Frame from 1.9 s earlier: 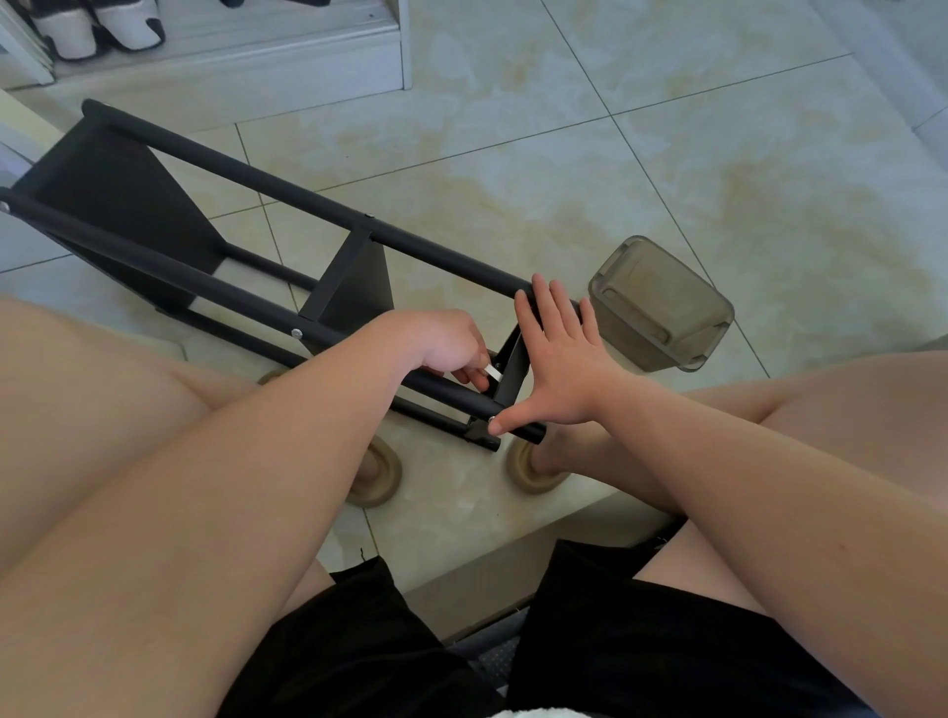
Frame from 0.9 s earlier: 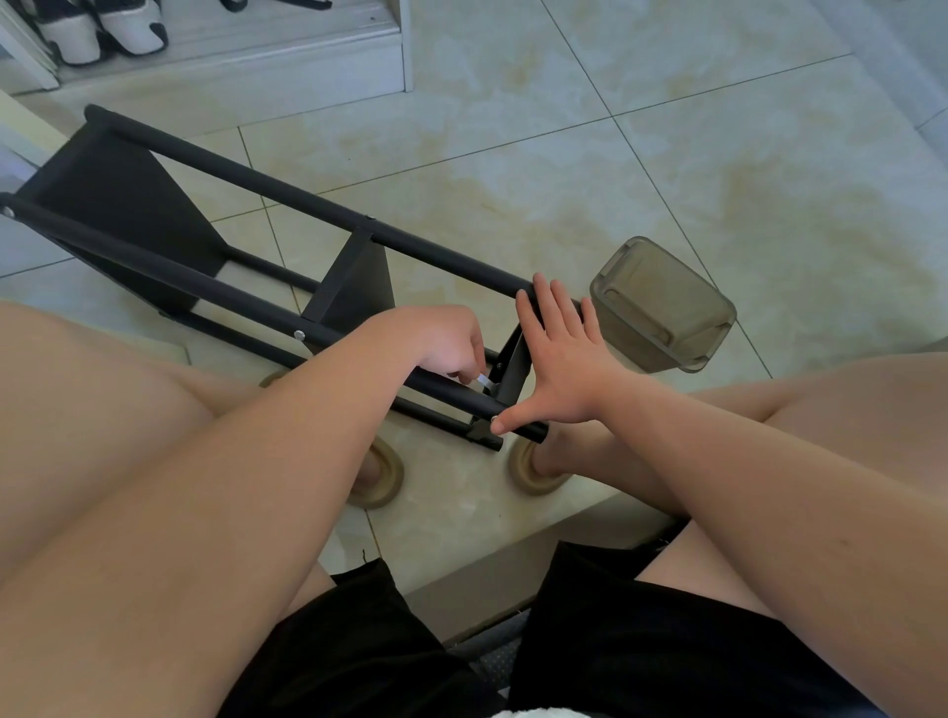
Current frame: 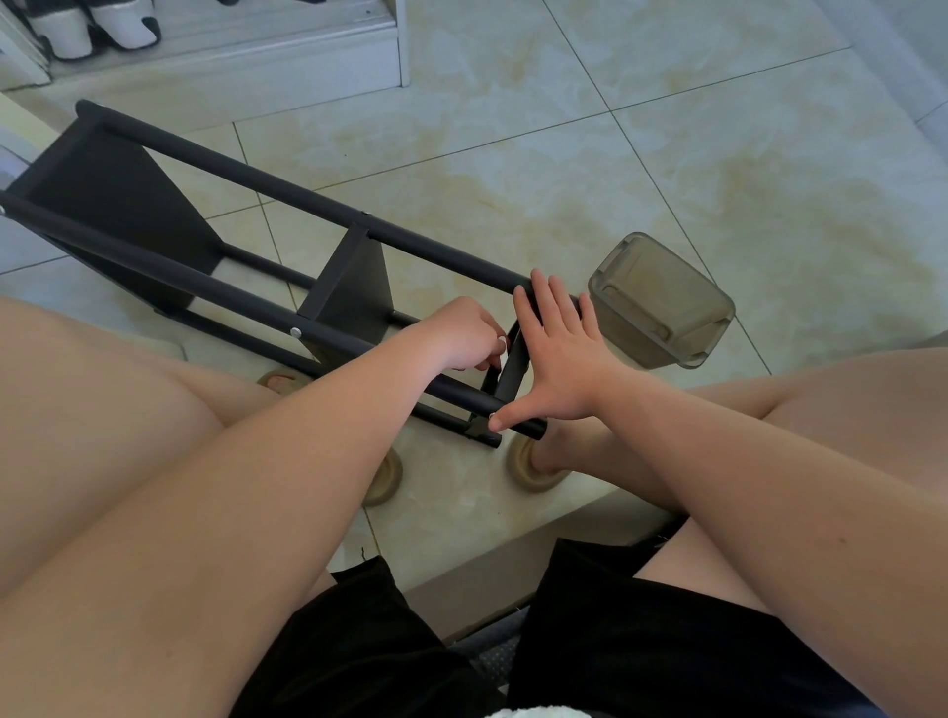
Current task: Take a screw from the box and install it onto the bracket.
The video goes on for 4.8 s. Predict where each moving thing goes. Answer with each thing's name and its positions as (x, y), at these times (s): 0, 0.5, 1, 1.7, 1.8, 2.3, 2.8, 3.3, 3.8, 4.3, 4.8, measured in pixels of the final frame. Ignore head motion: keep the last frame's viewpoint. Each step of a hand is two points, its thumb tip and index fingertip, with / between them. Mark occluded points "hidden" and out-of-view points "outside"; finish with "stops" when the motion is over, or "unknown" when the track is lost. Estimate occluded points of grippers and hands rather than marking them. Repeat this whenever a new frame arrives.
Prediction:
small silver wrench: (502, 342) (503, 355) (498, 362) (489, 370) (487, 372) (486, 381) (493, 361) (502, 343) (502, 353) (499, 361) (493, 368)
left hand: (498, 340)/(509, 348) (499, 343)/(503, 356) (490, 344)/(495, 357) (480, 360)/(485, 376) (478, 364)/(483, 379) (474, 375)/(474, 383) (497, 352)/(497, 361) (502, 344)/(504, 341) (500, 344)/(502, 356) (491, 345)/(496, 358) (482, 355)/(488, 370)

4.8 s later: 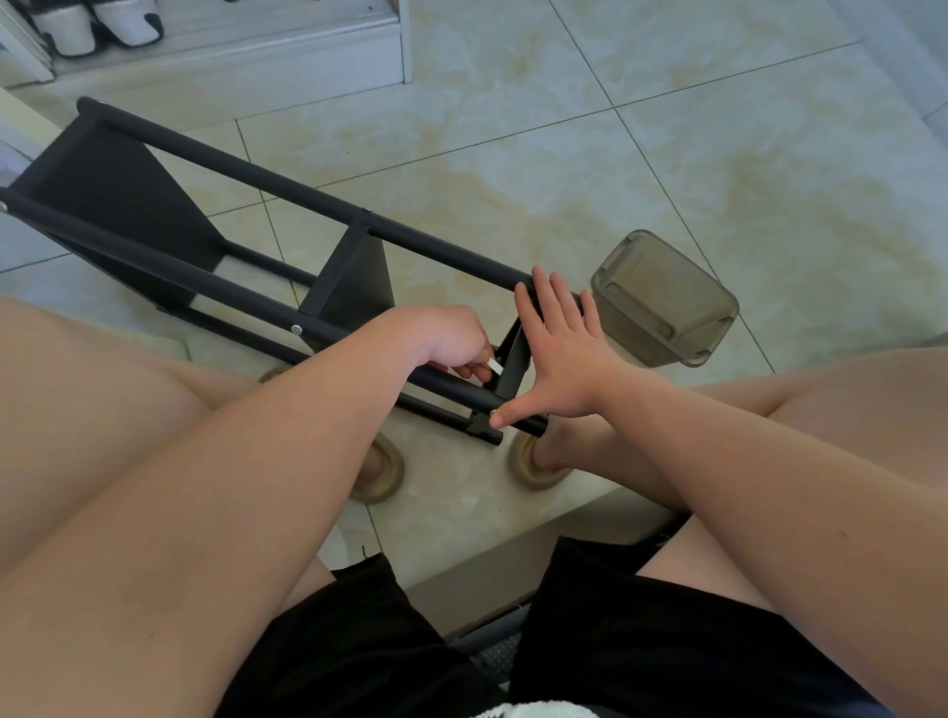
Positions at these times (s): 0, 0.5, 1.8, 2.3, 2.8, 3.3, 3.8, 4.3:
black metal shelf rack: (344, 281) (344, 283) (365, 248) (359, 155) (356, 176) (345, 184) stops
small silver wrench: (495, 366) (489, 374) (458, 166) (429, 188) (430, 231) (427, 253) (464, 256) (470, 243)
left hand: (484, 352)/(490, 367) (476, 368)/(482, 379) (429, 169)/(433, 174) (411, 189)/(414, 193) (409, 231)/(408, 240) (405, 248)/(408, 259) (454, 251)/(459, 249) (470, 239)/(473, 246)
right hand: (482, 422)/(522, 278) (483, 421)/(523, 278) (531, 245)/(548, 209) (513, 203)/(513, 186) (493, 252)/(506, 227) (477, 271)/(467, 188) (473, 278)/(466, 197) (470, 275)/(465, 197)

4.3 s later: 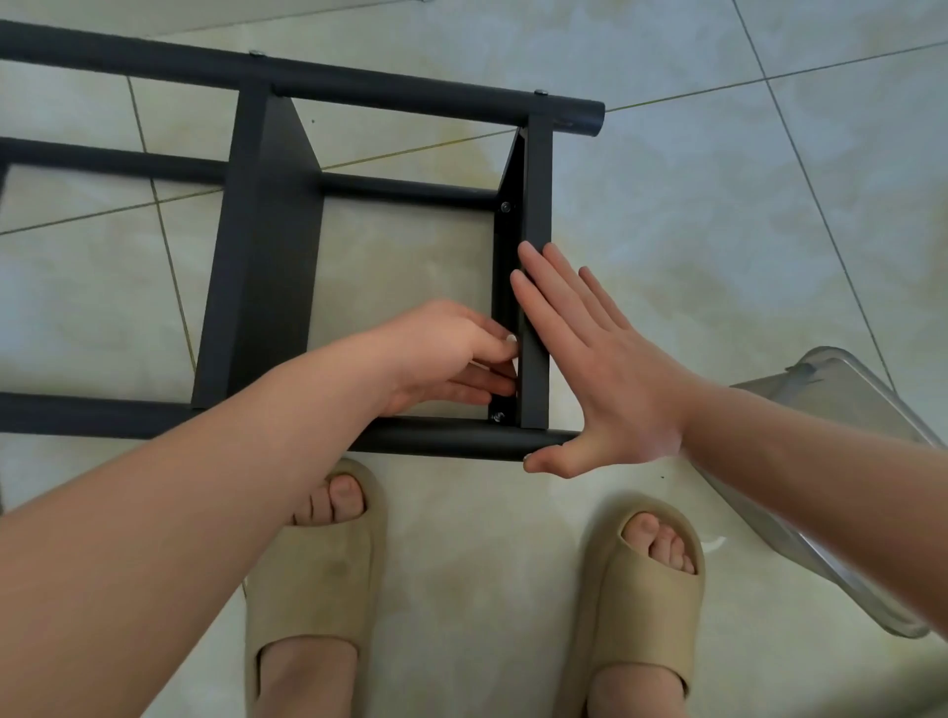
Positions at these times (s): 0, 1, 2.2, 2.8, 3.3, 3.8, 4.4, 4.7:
black metal shelf rack: (259, 249) (251, 243) (248, 243) stops
small silver wrench: (512, 352) (505, 361) (489, 387) (485, 394) (496, 372) (499, 347) (498, 360) (494, 363)
left hand: (515, 349)/(518, 353) (498, 350)/(504, 361) (469, 383)/(477, 399) (467, 395)/(482, 393) (498, 357)/(497, 353) (498, 336)/(501, 338) (495, 341)/(497, 353) (486, 345)/(493, 358)
right hand: (511, 455)/(517, 271) (502, 450)/(508, 269) (499, 450)/(508, 271) (499, 449)/(507, 270) (497, 448)/(506, 268) stops

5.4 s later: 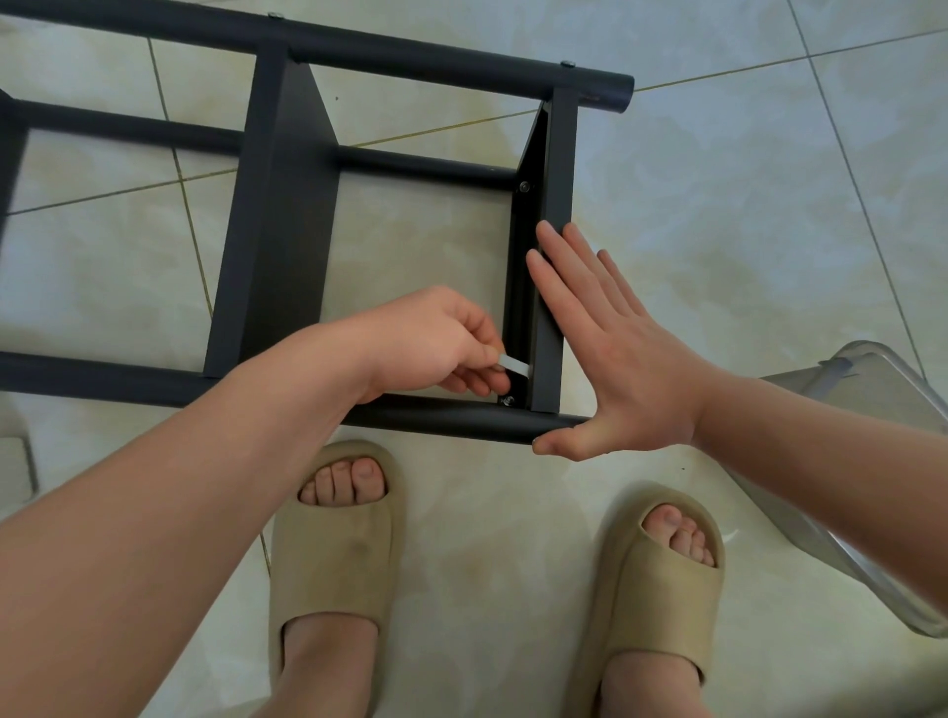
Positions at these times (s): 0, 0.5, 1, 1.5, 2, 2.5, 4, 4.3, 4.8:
black metal shelf rack: (274, 218) (275, 219) (263, 219) (253, 226) (357, 213) (501, 235) (479, 228) stops
small silver wrench: (512, 364) (510, 382) (458, 335) (281, 316) (409, 295) (523, 295) (482, 353) (487, 316) (486, 317)
left hand: (491, 354)/(502, 369) (491, 385)/(493, 402) (426, 326)/(435, 338) (244, 320)/(255, 331) (377, 305)/(384, 325) (492, 309)/(501, 327) (483, 323)/(481, 326) (487, 305)/(486, 311) (483, 305)/(485, 312)
right hand: (517, 432)/(532, 253) (518, 433)/(533, 255) (525, 400)/(526, 249) (382, 436)/(368, 345) (538, 403)/(541, 383) (628, 399)/(626, 303) (471, 417)/(492, 241) stops

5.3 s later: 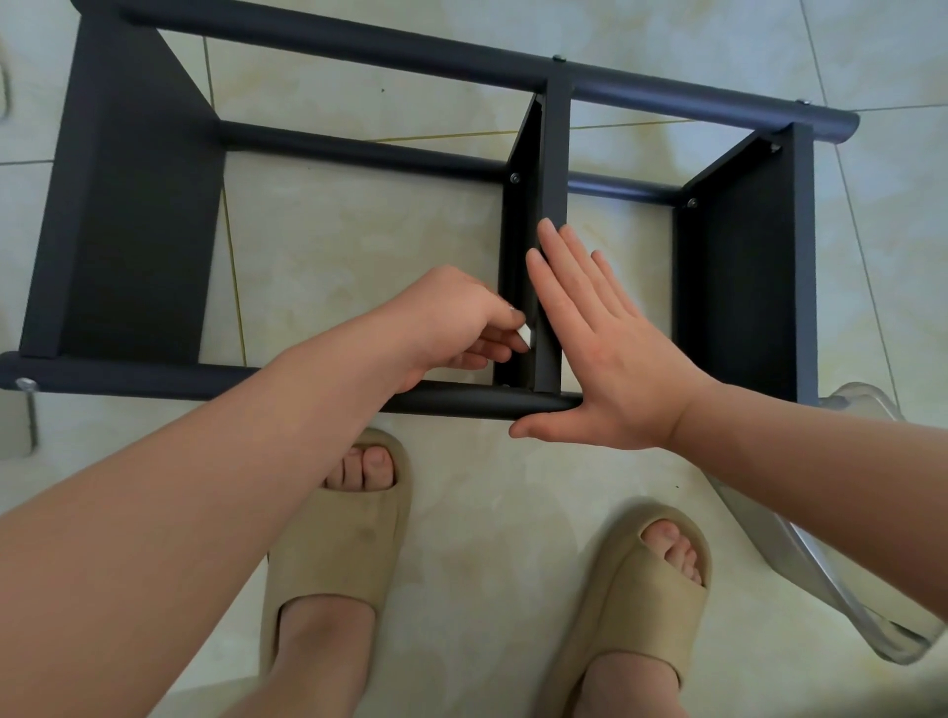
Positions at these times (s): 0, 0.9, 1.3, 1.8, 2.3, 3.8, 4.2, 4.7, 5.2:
small silver wrench: (523, 335) (514, 353) (512, 363) (505, 367) (518, 341) (517, 340) (515, 350) (513, 365) (510, 361)
left hand: (522, 316)/(523, 328) (494, 346)/(503, 361) (495, 367)/(498, 381) (487, 371)/(496, 372) (525, 324)/(522, 332) (509, 330)/(516, 336) (494, 344)/(505, 351) (492, 381)/(504, 390) (497, 342)/(516, 345)

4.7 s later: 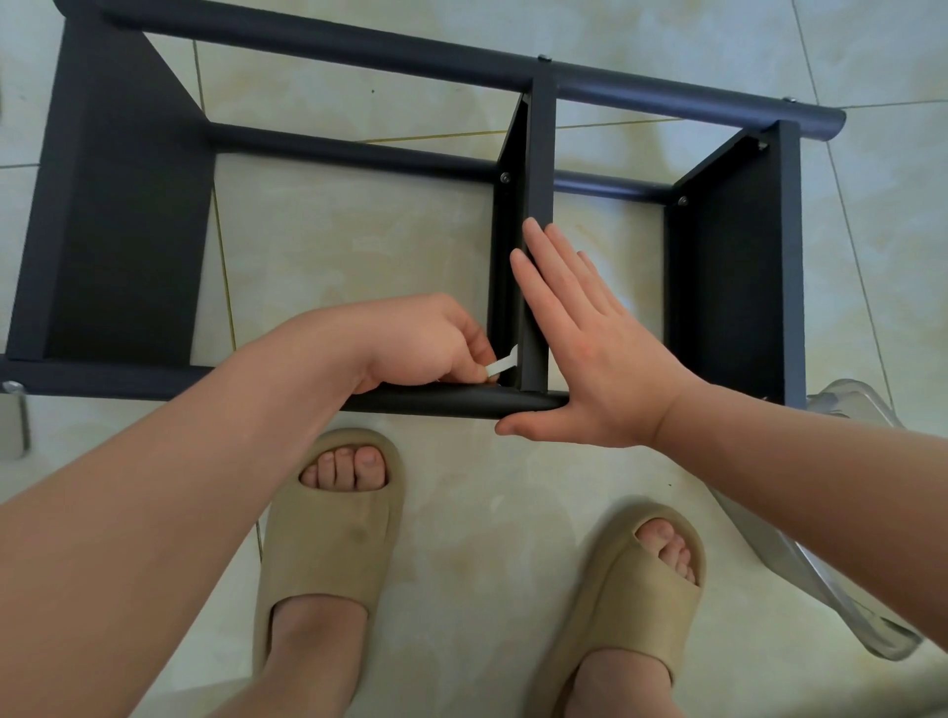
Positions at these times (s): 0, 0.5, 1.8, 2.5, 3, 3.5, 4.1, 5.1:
small silver wrench: (501, 364) (497, 361) (507, 325) (508, 334) (505, 349) (501, 366) (504, 338) (509, 326)
left hand: (480, 381)/(491, 389) (485, 342)/(503, 344) (513, 319)/(515, 323) (509, 321)/(509, 330) (487, 341)/(496, 352) (478, 380)/(491, 385) (513, 323)/(512, 325) (515, 317)/(513, 325)

